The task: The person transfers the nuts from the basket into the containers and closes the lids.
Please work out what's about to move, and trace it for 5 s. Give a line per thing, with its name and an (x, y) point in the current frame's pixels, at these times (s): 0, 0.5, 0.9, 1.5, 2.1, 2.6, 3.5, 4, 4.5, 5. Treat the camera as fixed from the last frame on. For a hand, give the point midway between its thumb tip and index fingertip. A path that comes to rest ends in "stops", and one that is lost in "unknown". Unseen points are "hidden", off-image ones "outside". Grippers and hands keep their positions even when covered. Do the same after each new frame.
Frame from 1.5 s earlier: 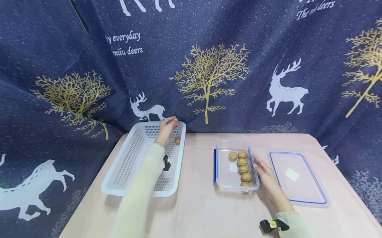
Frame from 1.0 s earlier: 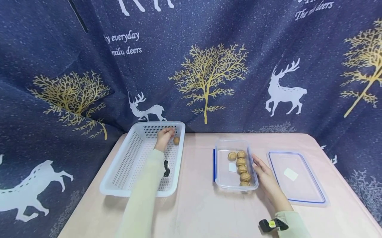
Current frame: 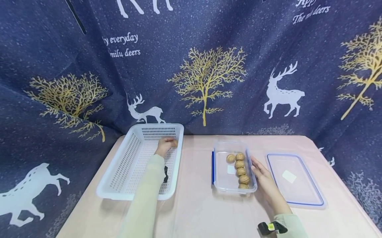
brown walnut: (175, 143) (175, 143) (175, 143) (173, 139) (173, 130) (178, 121) (208, 116) (224, 128) (234, 145) (239, 154)
left hand: (174, 142) (174, 142) (174, 141) (171, 137) (170, 128) (175, 120) (204, 114) (222, 126) (232, 143) (238, 153)

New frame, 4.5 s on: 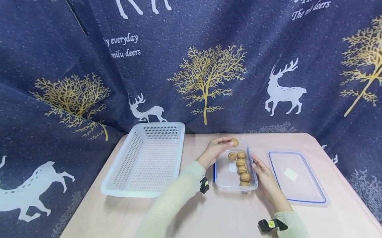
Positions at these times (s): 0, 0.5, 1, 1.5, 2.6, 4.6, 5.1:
brown walnut: (235, 143) (239, 152) (239, 155) (237, 155) (232, 162) stops
left hand: (233, 141) (239, 151) (239, 154) (237, 155) (234, 151) (283, 184) (286, 180)

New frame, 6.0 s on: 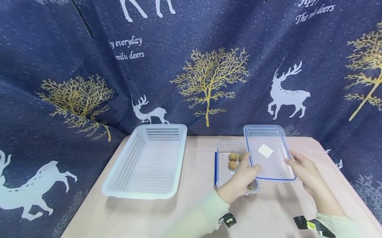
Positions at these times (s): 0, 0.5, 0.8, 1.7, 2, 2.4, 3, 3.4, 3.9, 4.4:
clear plastic lid with blue seal: (269, 152) (254, 145) (247, 141) (244, 139) (246, 152) (243, 158) (243, 160) (239, 162) (238, 165) (238, 166)
left hand: (255, 160) (237, 154) (229, 149) (215, 140) (215, 139) (211, 137) (219, 148) (219, 154) (218, 157) (218, 159)
right hand: (290, 154) (275, 148) (271, 142) (268, 135) (266, 140) (258, 146) (261, 150) (258, 152) unknown

